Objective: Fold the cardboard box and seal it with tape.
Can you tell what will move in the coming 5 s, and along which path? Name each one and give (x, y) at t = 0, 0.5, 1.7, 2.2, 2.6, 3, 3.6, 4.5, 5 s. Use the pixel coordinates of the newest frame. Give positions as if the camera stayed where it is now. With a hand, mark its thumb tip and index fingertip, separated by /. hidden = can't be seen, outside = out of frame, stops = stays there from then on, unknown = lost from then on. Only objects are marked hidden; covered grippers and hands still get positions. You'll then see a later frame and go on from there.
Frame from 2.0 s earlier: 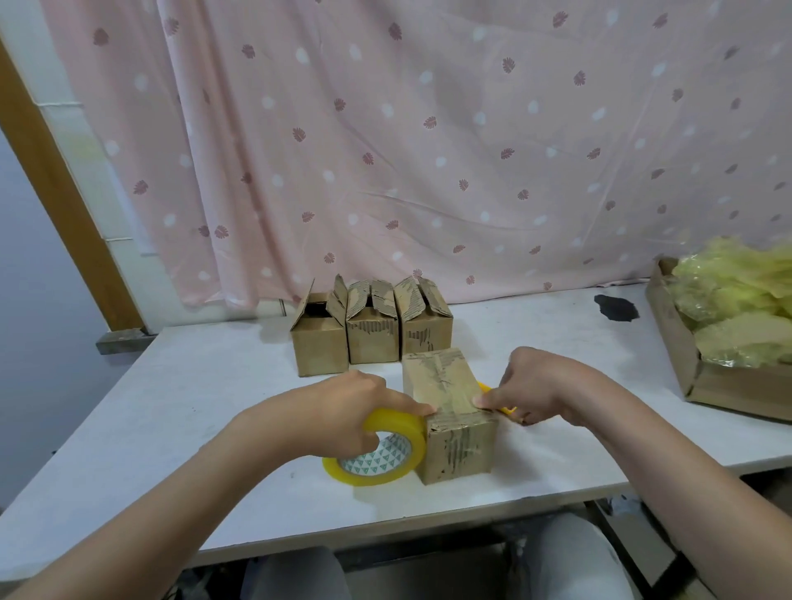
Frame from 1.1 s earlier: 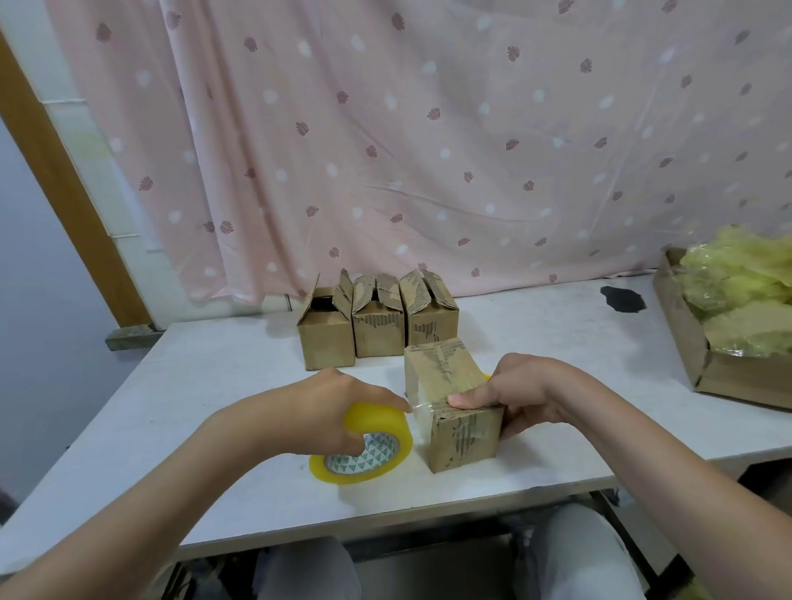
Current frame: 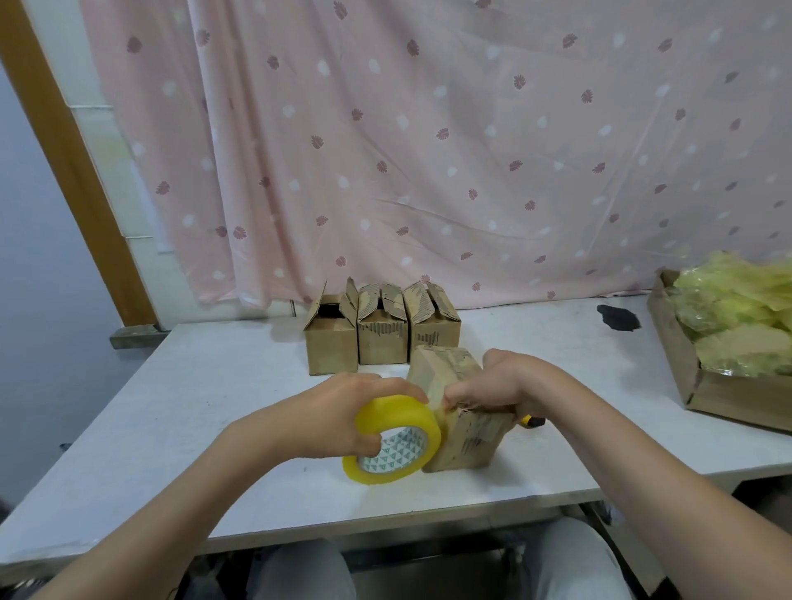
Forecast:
yellow packing tape roll: (391, 440) (364, 440) (391, 443) (375, 449) (379, 449) (381, 439) (347, 440) (369, 437) (347, 446)
left hand: (383, 438)/(429, 390) (366, 427)/(413, 393) (395, 436)/(446, 396) (373, 444)/(426, 408) (391, 431)/(442, 399) (373, 434)/(418, 388) (351, 425)/(404, 396) (363, 430)/(419, 392) (349, 436)/(412, 397)
right hand: (440, 402)/(471, 381) (453, 402)/(474, 400) (450, 408)/(488, 389) (453, 415)/(488, 406) (444, 407)/(469, 389) (434, 394)/(457, 384) (445, 405)/(471, 404) (436, 409)/(443, 415) (435, 409)/(443, 412)

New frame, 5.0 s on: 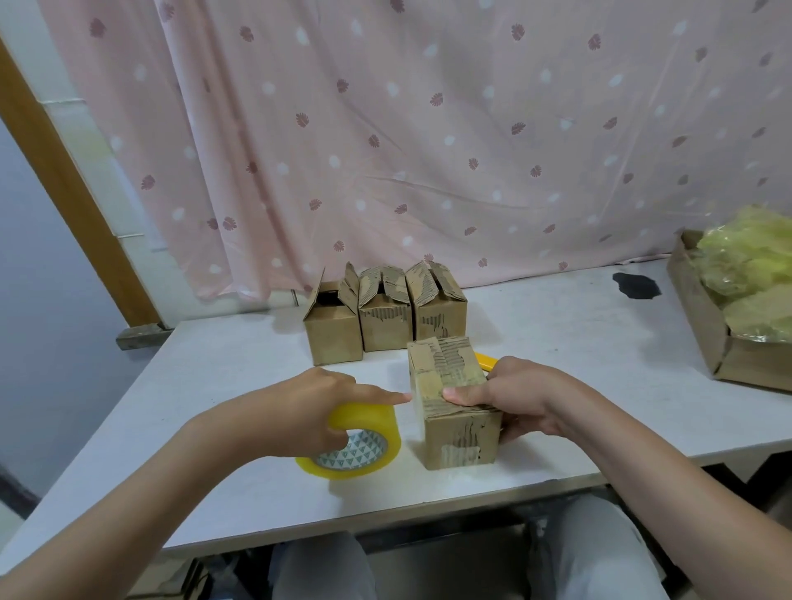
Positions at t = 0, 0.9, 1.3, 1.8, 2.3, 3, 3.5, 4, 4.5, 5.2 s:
small brown cardboard box: (454, 403) (451, 395) (435, 405) stops
yellow packing tape roll: (350, 440) (337, 440) stops
yellow utility knife: (490, 365) (490, 365) (504, 369) (511, 339) (465, 377) (450, 395) (446, 399) (442, 396) (436, 380) (516, 340)
left hand: (353, 429)/(416, 386) (387, 427)/(404, 358) (385, 400)/(402, 395) (387, 397)/(390, 407) (388, 398)/(391, 404) (384, 395)/(394, 403) (385, 395)/(393, 403) (388, 396)/(394, 401) (388, 393)/(396, 399) (382, 389)/(389, 402)
right hand: (442, 397)/(450, 398) (451, 362)/(466, 390) (497, 368)/(500, 351) (489, 316)/(464, 307) (430, 367)/(414, 361) (424, 383)/(413, 381) (420, 383)/(410, 386) (424, 376)/(422, 391) (415, 378)/(420, 389) (486, 309)/(451, 308)

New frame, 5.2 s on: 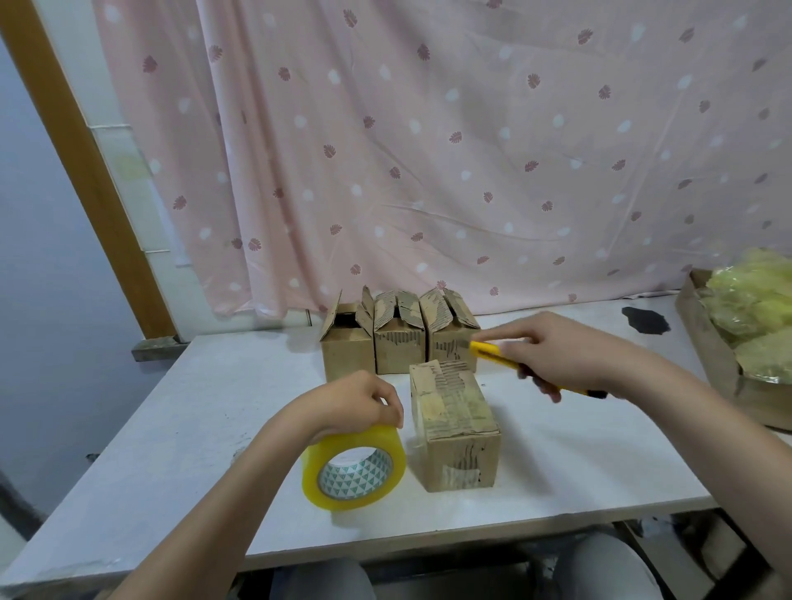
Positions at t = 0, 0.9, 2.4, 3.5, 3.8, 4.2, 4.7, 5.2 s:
yellow packing tape roll: (354, 464) (353, 466) (364, 448) (366, 440) (356, 431) (334, 427) (333, 433) (337, 435)
yellow utility knife: (535, 370) (548, 425) stops
left hand: (398, 413)/(405, 426) (403, 421)/(404, 428) (389, 388)/(389, 394) (361, 365)/(384, 385) (367, 383)/(378, 378) (372, 422)/(382, 406) (397, 413)/(395, 408) (431, 410)/(431, 427)
right hand: (504, 339)/(469, 335) (400, 419)/(450, 366) (393, 382)/(405, 371) (382, 390)/(373, 397) (378, 398)/(369, 392) (453, 377)/(446, 340) (465, 389)/(483, 377) (474, 408)/(483, 422)

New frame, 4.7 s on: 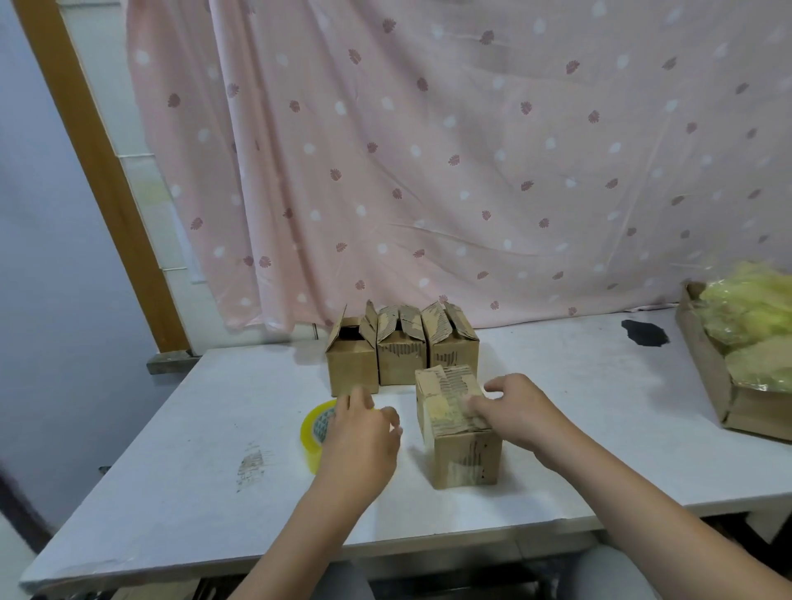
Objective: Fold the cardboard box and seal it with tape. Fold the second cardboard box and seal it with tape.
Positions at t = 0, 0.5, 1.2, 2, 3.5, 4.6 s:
small brown cardboard box: (458, 426) (461, 426) (460, 414) (254, 331) (212, 345) (213, 345)
left hand: (398, 420)/(396, 415) (430, 416)/(430, 433) (443, 395)/(433, 404) (235, 308)/(236, 312) (193, 327)/(200, 332) (319, 368)/(313, 367)
right hand: (462, 395)/(481, 385) (471, 415)/(480, 428) (461, 392)/(483, 402) (259, 306)/(270, 320) (205, 325)/(231, 329) (366, 369)/(365, 363)

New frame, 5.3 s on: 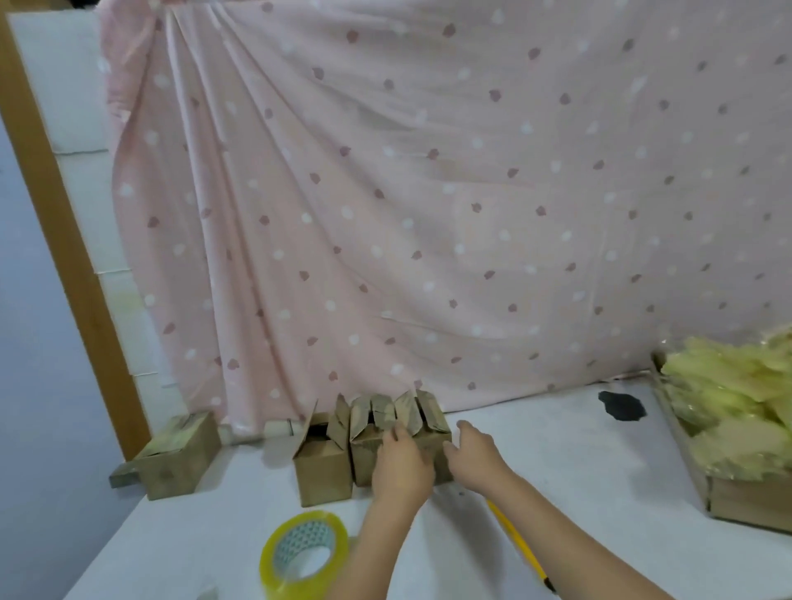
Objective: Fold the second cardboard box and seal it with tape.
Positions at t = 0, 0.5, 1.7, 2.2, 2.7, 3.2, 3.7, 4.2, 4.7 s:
small brown cardboard box: (426, 435) (438, 438) (430, 510) (432, 510) (422, 513) (426, 510) stops
left hand: (419, 446)/(398, 424) (412, 454)/(411, 428) (412, 523)/(404, 490) (417, 517)/(407, 476) (416, 517)/(403, 479) (413, 513)/(394, 480) (410, 514)/(392, 505) (412, 514)/(396, 490) (412, 507)/(387, 470)
right hand: (449, 440)/(456, 432) (441, 443)/(448, 430) (429, 492)/(428, 458) (438, 472)/(434, 468) (418, 504)/(412, 464) (420, 503)/(418, 467) (425, 508)/(426, 490) (428, 502)/(426, 467) (429, 496)/(421, 456)

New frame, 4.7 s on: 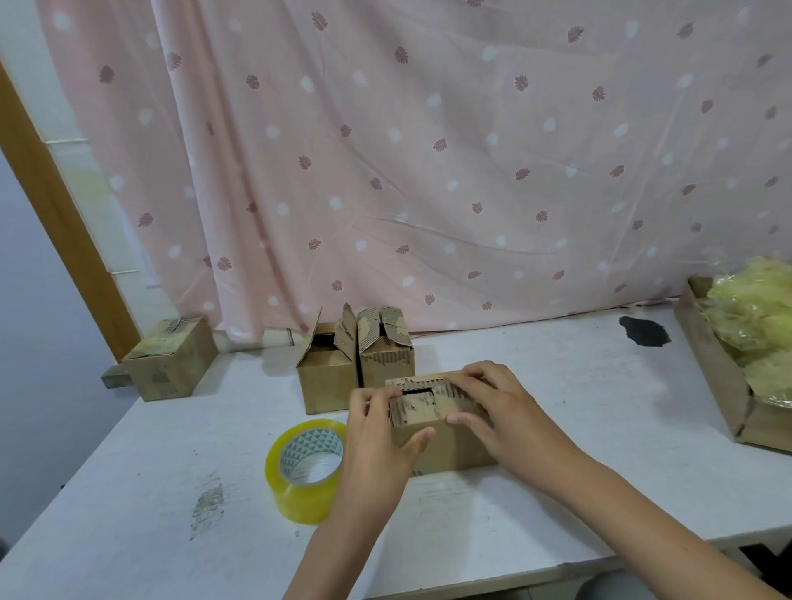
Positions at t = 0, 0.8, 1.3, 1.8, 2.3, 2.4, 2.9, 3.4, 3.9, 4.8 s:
yellow packing tape roll: (309, 470) (309, 470) (309, 470) (309, 470) (309, 470) (309, 470) (309, 470) (317, 471) (317, 470) (347, 423)
small brown cardboard box: (441, 423) (437, 419) (437, 417) (438, 418) (446, 427) (443, 429) (451, 443) (442, 447) (453, 445) (453, 445)
left hand: (430, 423)/(402, 385) (441, 431)/(435, 380) (433, 433)/(432, 402) (433, 436)/(434, 393) (413, 426)/(438, 392) (389, 434)/(433, 391) (359, 414)/(401, 384) (330, 506)/(333, 475) (317, 472)/(321, 462) (364, 373)/(346, 393)
right hand: (450, 413)/(442, 372) (453, 410)/(436, 381) (456, 427)/(446, 406) (457, 420)/(442, 384) (449, 416)/(445, 380) (443, 423)/(450, 386) (428, 442)/(432, 384) (409, 405)/(410, 376) (346, 466)/(355, 432) (408, 374)/(413, 381)

